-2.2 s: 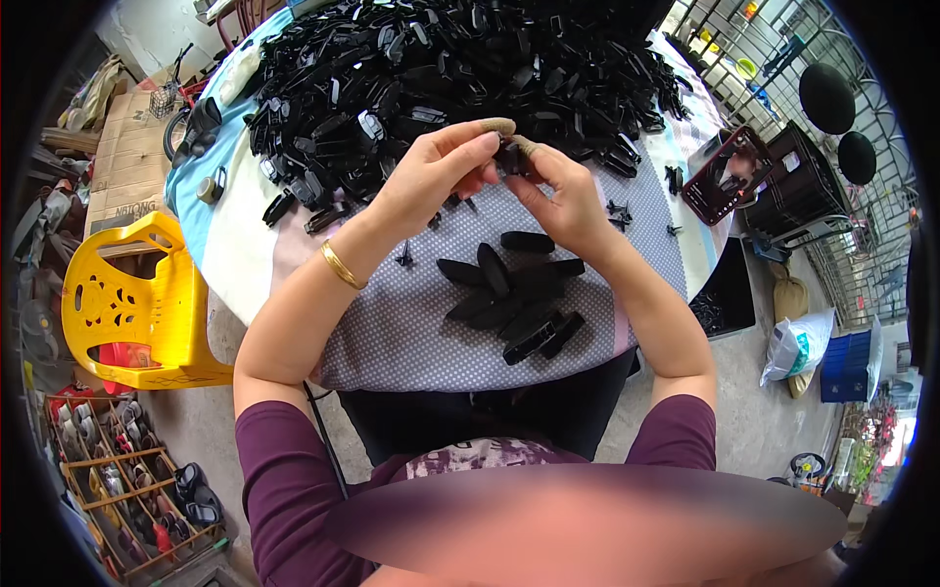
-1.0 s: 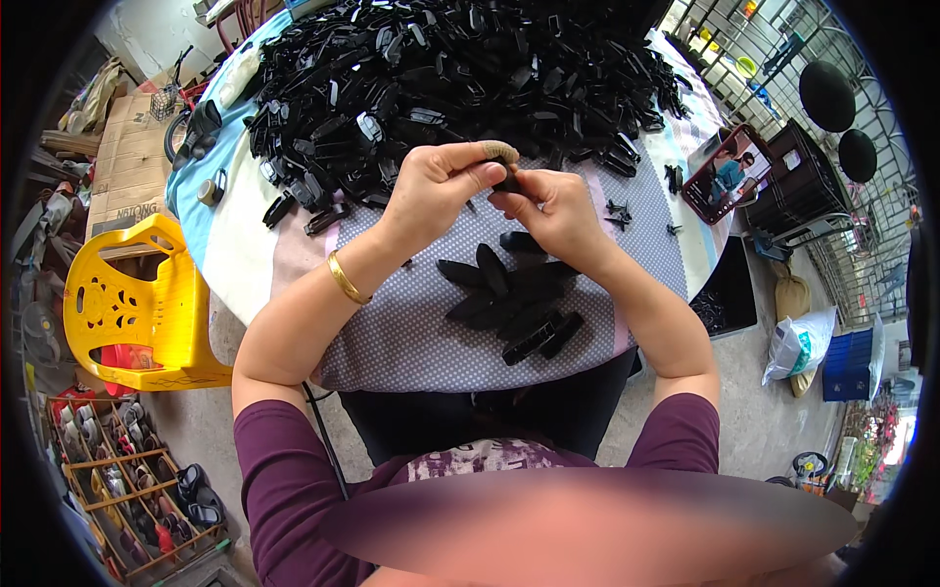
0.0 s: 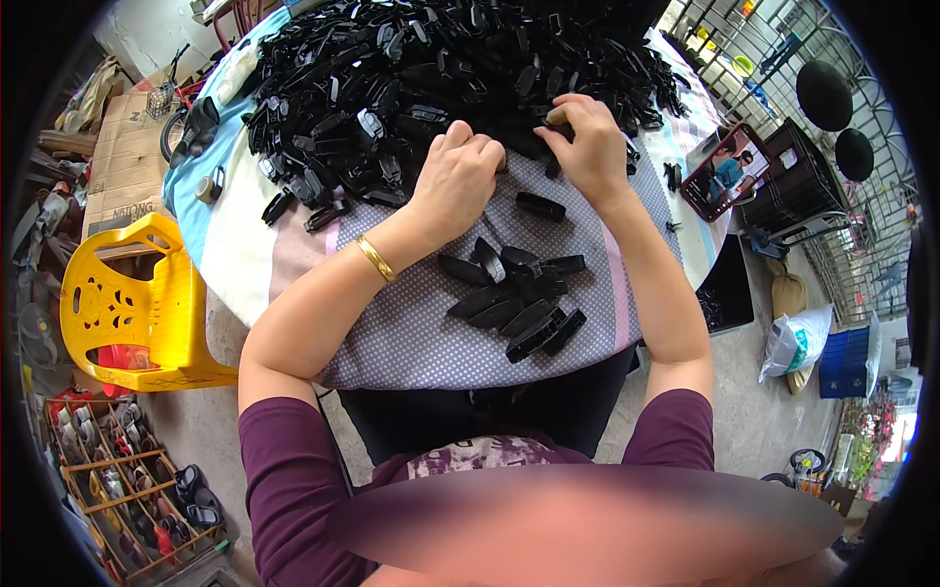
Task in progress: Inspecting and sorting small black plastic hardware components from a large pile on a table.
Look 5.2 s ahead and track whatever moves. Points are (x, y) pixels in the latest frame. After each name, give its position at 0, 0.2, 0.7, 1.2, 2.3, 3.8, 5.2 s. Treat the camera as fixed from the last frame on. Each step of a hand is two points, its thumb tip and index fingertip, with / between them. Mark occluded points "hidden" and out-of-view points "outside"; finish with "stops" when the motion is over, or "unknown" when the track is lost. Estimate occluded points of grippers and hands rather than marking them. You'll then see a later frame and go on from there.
black plastic clip: (558, 131) (537, 134) (505, 146) (505, 163) (519, 258) (519, 258) hidden
black plastic clip: hidden hidden hidden hidden (577, 151) (521, 146) (518, 253)
left hand: (487, 174)/(490, 166) (495, 155)/(498, 133) (493, 157)/(495, 127) (494, 149)/(502, 133) (538, 242)/(545, 221) (510, 154)/(510, 129) (557, 193)/(551, 176)
right hand: (547, 125)/(555, 112) (525, 146)/(528, 132) (506, 170)/(512, 138) (495, 186)/(498, 170) (581, 155)/(578, 142) (524, 164)/(528, 134) (595, 170)/(592, 151)

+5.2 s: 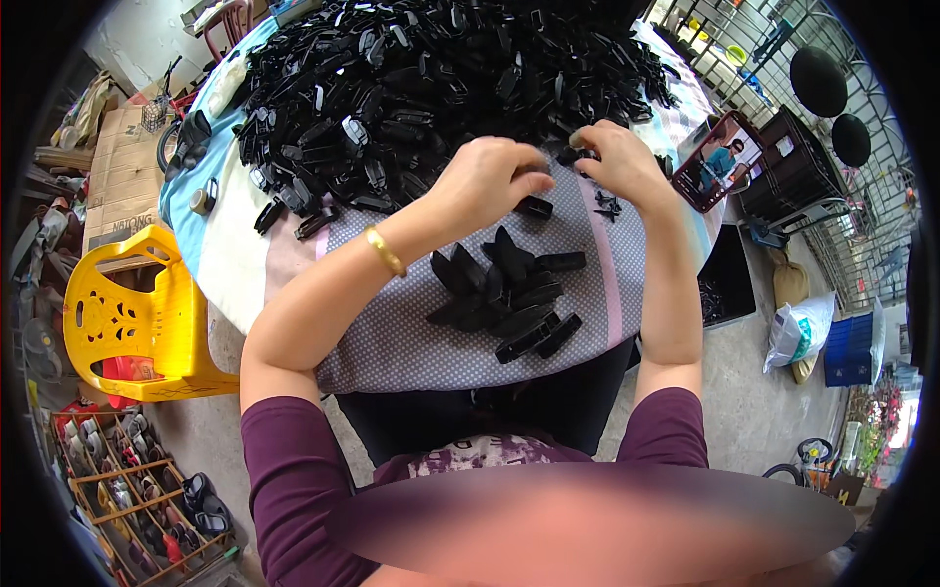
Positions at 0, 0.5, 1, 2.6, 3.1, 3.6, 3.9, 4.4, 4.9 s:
black plastic clip: (573, 154) (549, 152) (496, 152) (527, 240) stops
black plastic clip: hidden hidden hidden hidden (595, 132) (487, 147) (497, 141) (497, 140) (496, 158)
left hand: (544, 189)/(538, 172) (498, 167)/(509, 137) (477, 157)/(475, 112) (535, 253)/(555, 210) (511, 168)/(513, 153) (472, 142)/(480, 117) (476, 146)/(486, 117) (484, 142)/(489, 111) (483, 152)/(495, 112)
right hand: (583, 165)/(580, 146) (543, 159)/(535, 141) (519, 140)/(494, 135) (612, 156)/(616, 143) (592, 139)/(588, 121) (505, 164)/(500, 135) (524, 140)/(512, 126) (508, 153)/(507, 135) (491, 179)/(488, 166)

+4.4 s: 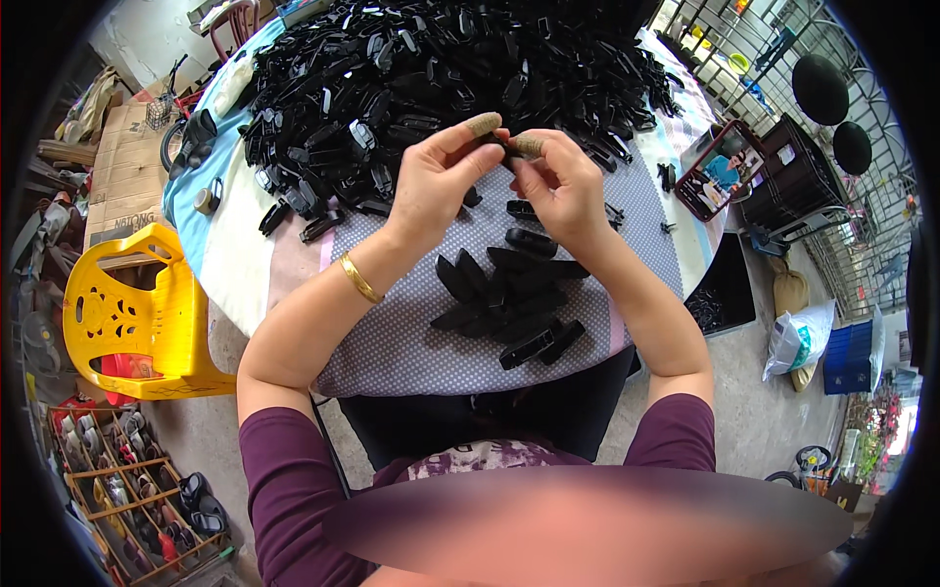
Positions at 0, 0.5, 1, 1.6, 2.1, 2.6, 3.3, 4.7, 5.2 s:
black plastic clip: (504, 148) (503, 166) (513, 256) (504, 258) (504, 258) (504, 258) (504, 258) hidden hidden
black plastic clip: hidden hidden (559, 164) (523, 158) (507, 156) (513, 147) (509, 150) (504, 226) (504, 226)
black plastic clip: hidden hidden hidden hidden hidden hidden hidden (469, 149) (478, 129)
left hand: (491, 150)/(496, 119) (490, 160)/(502, 120) (546, 236)/(548, 213) (480, 135)/(489, 120) (481, 141)/(511, 126) (495, 158)/(506, 128) (493, 157)/(495, 127) (481, 179)/(484, 161) (471, 126)/(481, 117)
right hand: (514, 161)/(514, 143) (497, 187)/(494, 173) (573, 169)/(573, 149) (524, 173)/(522, 145) (512, 172)/(517, 144) (519, 167)/(526, 138) (518, 172)/(526, 148) (581, 135)/(588, 119) (577, 160)/(583, 133)

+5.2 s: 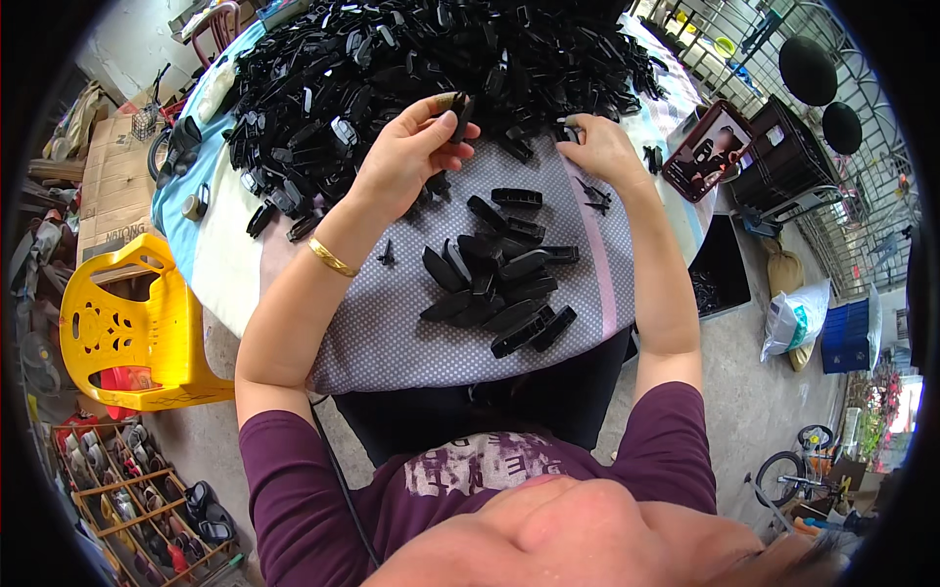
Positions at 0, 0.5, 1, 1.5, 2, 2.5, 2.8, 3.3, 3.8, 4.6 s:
black plastic clip: (460, 119) (458, 128) (482, 144) (488, 141) (492, 159) (517, 232) (513, 235) (513, 235) (513, 235) hidden
black plastic clip half: (570, 134) (563, 114) (514, 135) (500, 147) (495, 162) (517, 232) (513, 235) (513, 235) (513, 235) hidden
left hand: (452, 116)/(462, 106) (459, 125)/(466, 105) (482, 154)/(492, 134) (485, 145)/(480, 113) (482, 152)/(489, 115) (524, 258)/(558, 201) (502, 177)/(498, 131) (483, 155)/(485, 124) (469, 137)/(469, 114) (473, 137)/(476, 114)
right hand: (562, 146)/(567, 119) (550, 115)/(540, 82) (512, 148)/(519, 94) (487, 162)/(491, 132) (486, 191)/(486, 168) (647, 145)/(646, 141) (544, 122)/(550, 101) (549, 146)/(560, 122) (495, 144)/(494, 118) (475, 158)/(483, 134)

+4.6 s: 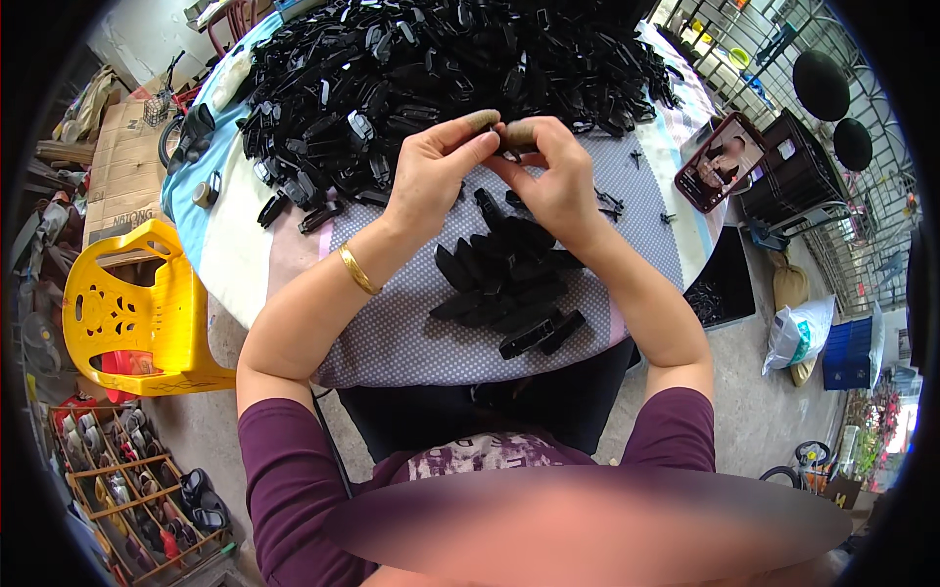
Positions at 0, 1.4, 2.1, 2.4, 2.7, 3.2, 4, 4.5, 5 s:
black plastic clip: (501, 139) (520, 263) stops
black plastic clip: hidden (518, 142) (496, 116) (501, 126) (499, 131) (499, 143) (538, 244) (538, 284) (538, 284)
black plastic clip: hidden hidden hidden hidden hidden hidden hidden (517, 152) (530, 125)
left hand: (490, 137)/(494, 114) (499, 161)/(499, 141) (457, 108)/(457, 84) (498, 151)/(497, 112) (489, 146)/(490, 107) (487, 131)/(500, 114) (542, 267)/(563, 220) (484, 153)/(513, 131) (458, 180)/(493, 152)
right hand: (491, 159)/(500, 135) (515, 154)/(522, 132) (514, 135)/(509, 111) (511, 143)/(511, 116) (504, 153)/(508, 127) (490, 163)/(496, 138) (607, 117)/(607, 94) (521, 160)/(510, 161) (538, 130)/(530, 111)

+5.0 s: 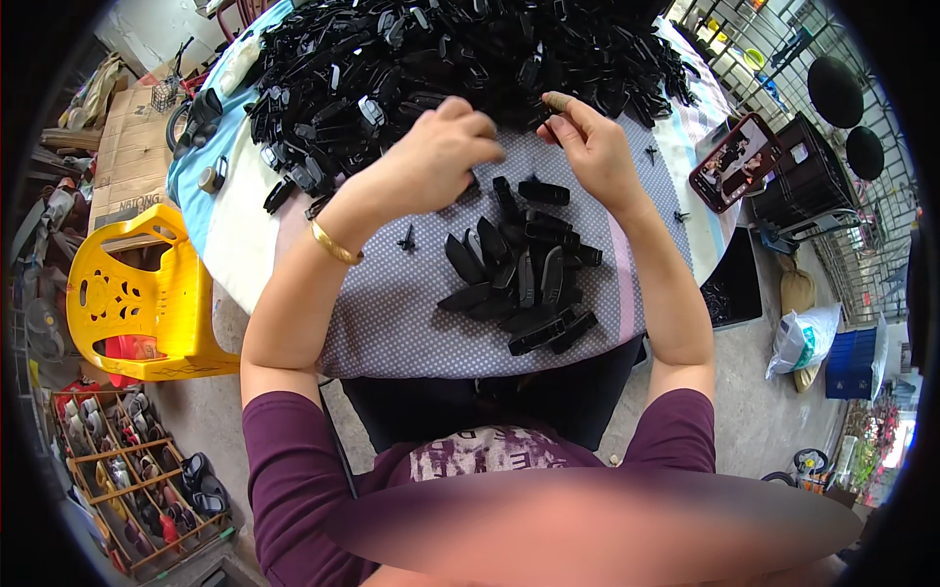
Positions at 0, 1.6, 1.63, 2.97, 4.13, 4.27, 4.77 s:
black plastic clip: (543, 116) (516, 137) (517, 137) (556, 286) stops
left hand: (468, 169)/(505, 142) (499, 126)/(514, 109) (500, 127)/(515, 109) (451, 180)/(456, 154) (440, 154)/(450, 129) (448, 169)/(460, 141) (445, 173)/(451, 136)
right hand: (551, 121)/(544, 101) (497, 163)/(497, 147) (498, 165)/(500, 148) (481, 176)/(479, 158) (465, 169)/(470, 152) (459, 192)/(469, 171) (449, 199)/(460, 176)

